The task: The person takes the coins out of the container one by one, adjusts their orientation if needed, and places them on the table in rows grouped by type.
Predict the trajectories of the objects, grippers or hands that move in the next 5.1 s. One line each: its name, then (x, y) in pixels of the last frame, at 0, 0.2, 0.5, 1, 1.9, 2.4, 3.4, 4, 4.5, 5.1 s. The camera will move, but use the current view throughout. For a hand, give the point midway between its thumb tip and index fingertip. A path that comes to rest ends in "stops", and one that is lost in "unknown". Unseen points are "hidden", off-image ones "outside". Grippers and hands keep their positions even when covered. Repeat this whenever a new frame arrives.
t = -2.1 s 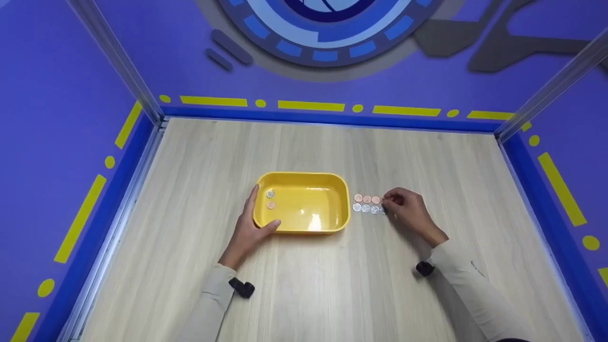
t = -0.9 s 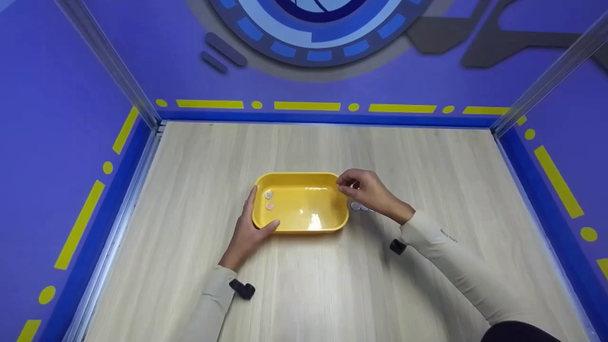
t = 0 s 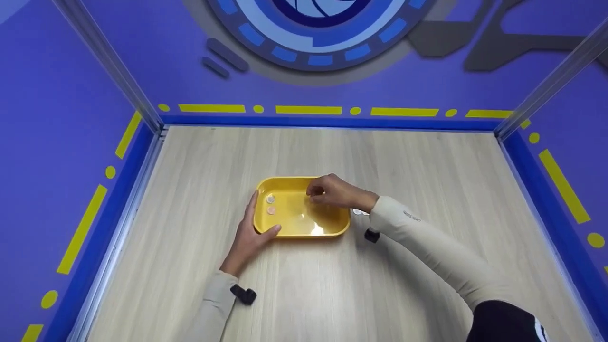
copper coin: (271, 211) (271, 211) (271, 211) (271, 211) (271, 211) (272, 212) hidden hidden hidden (333, 201)
right hand: (313, 201) (307, 200) (298, 204) (292, 207) (275, 214) (276, 213) (284, 213) (304, 211) (320, 208) (337, 206)

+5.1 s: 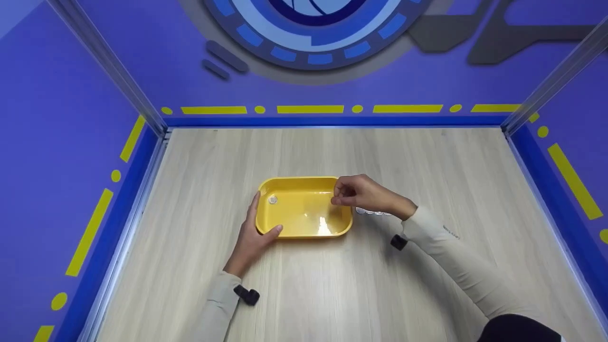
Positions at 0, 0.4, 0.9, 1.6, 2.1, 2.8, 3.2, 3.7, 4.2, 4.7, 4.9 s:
copper coin: (334, 200) (350, 200) (368, 207) (385, 214) (398, 210) (399, 203) (397, 201) hidden hidden hidden hidden
right hand: (338, 205) (353, 203) (370, 211) (386, 215) (401, 212) (403, 205) (400, 203) (370, 194) (336, 192) (310, 194) (304, 195)

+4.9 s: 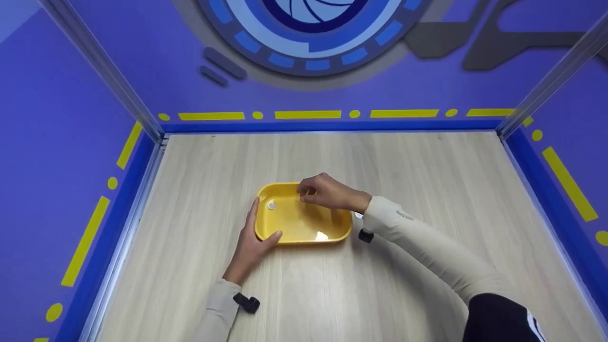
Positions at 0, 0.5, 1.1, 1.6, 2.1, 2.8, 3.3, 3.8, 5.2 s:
silver coin: (272, 205) (272, 205) (272, 205) (272, 205) (272, 209) (272, 213) hidden hidden (344, 201)
right hand: (303, 201) (291, 205) (285, 205) (278, 211) (276, 212) (276, 216) (281, 215) (294, 211) (349, 203)

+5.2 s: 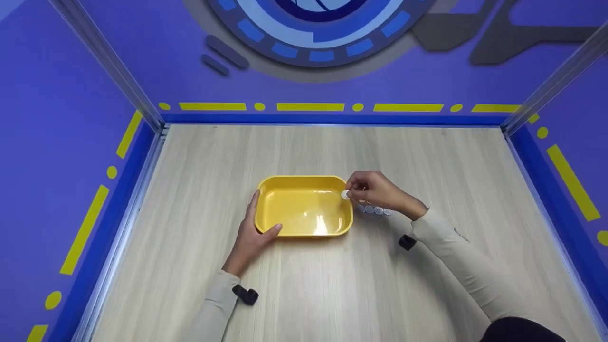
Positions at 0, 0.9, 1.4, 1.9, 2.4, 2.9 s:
silver coin: (346, 195) (378, 204) (392, 207) (399, 210) stops
right hand: (350, 197) (380, 208) (396, 209) (402, 212) stops

